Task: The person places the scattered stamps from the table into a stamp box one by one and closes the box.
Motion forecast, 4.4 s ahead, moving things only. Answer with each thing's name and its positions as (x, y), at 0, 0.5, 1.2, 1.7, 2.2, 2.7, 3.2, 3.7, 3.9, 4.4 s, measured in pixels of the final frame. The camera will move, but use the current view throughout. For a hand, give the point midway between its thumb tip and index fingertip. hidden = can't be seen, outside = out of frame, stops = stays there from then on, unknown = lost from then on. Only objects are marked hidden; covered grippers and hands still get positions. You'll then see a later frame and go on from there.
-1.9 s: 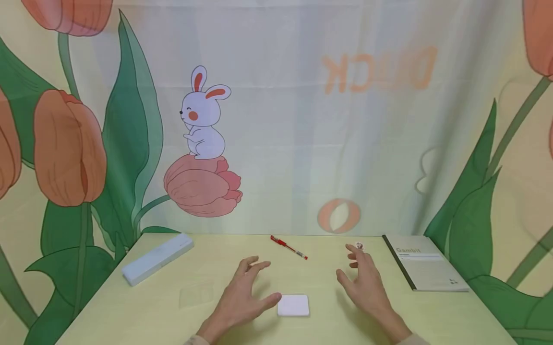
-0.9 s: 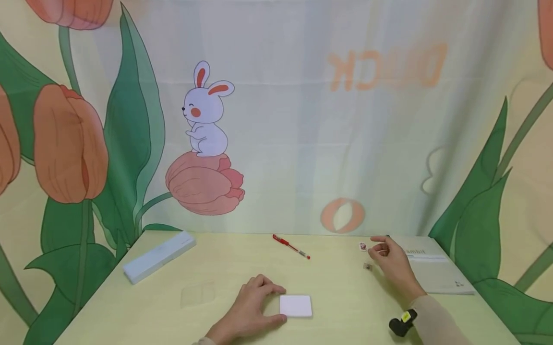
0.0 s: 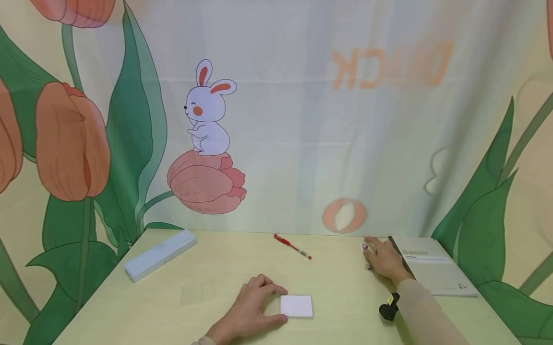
white stamp with red picture: (365, 247) (366, 247) (368, 249) (363, 247) (356, 247) (345, 255) (325, 268) (303, 290) (298, 295) (292, 302)
right hand: (359, 239) (360, 241) (360, 241) (356, 237) (350, 238) (339, 246) (322, 258) (302, 276) (295, 280) (290, 287)

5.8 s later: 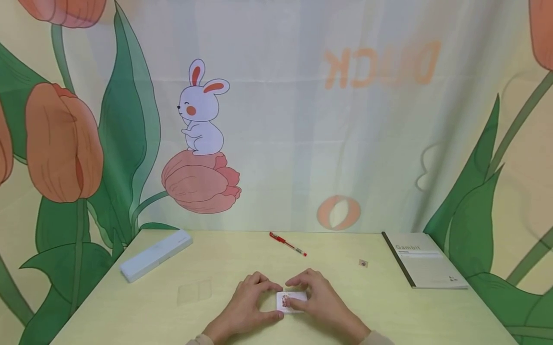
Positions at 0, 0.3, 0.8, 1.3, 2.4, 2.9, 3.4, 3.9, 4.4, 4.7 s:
small brown stamp: (363, 263) (363, 263) (363, 263) (363, 263) (364, 263) (364, 262) (363, 256) (351, 253) (332, 258) (319, 270)
right hand: (285, 283) (299, 264) (328, 245) (355, 239) (356, 255) (358, 254) (356, 247) (345, 245) (329, 249) (314, 260)

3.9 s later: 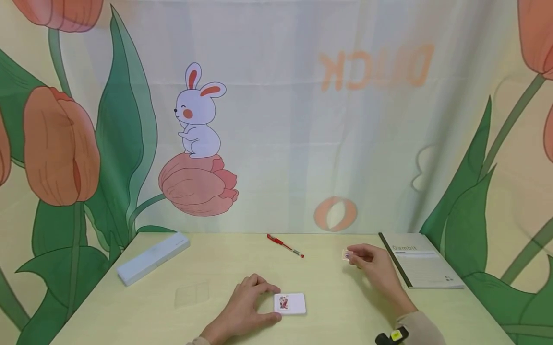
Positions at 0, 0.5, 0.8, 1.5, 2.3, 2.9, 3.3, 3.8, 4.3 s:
small brown stamp: (348, 254) (329, 259) (316, 271) (301, 298) stops
right hand: (342, 246) (326, 250) (311, 261) (298, 285) (296, 288) (300, 279) (299, 288) (298, 293) (298, 293)

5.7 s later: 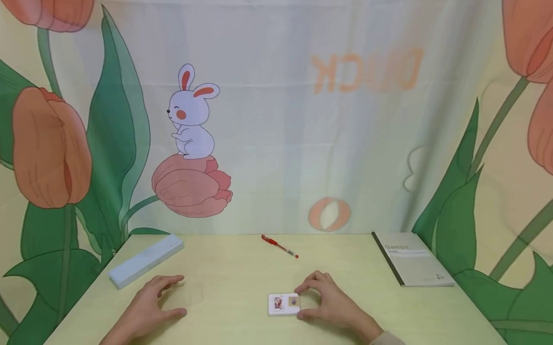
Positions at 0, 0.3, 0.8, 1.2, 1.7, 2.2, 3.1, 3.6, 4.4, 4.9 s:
clear plastic box lid: (186, 294) (185, 294) (185, 295) (195, 293) (239, 287) (276, 298) (282, 302) stops
left hand: (195, 284) (192, 285) (191, 289) (202, 285) (244, 279) (278, 289) (284, 293) (275, 293) stops

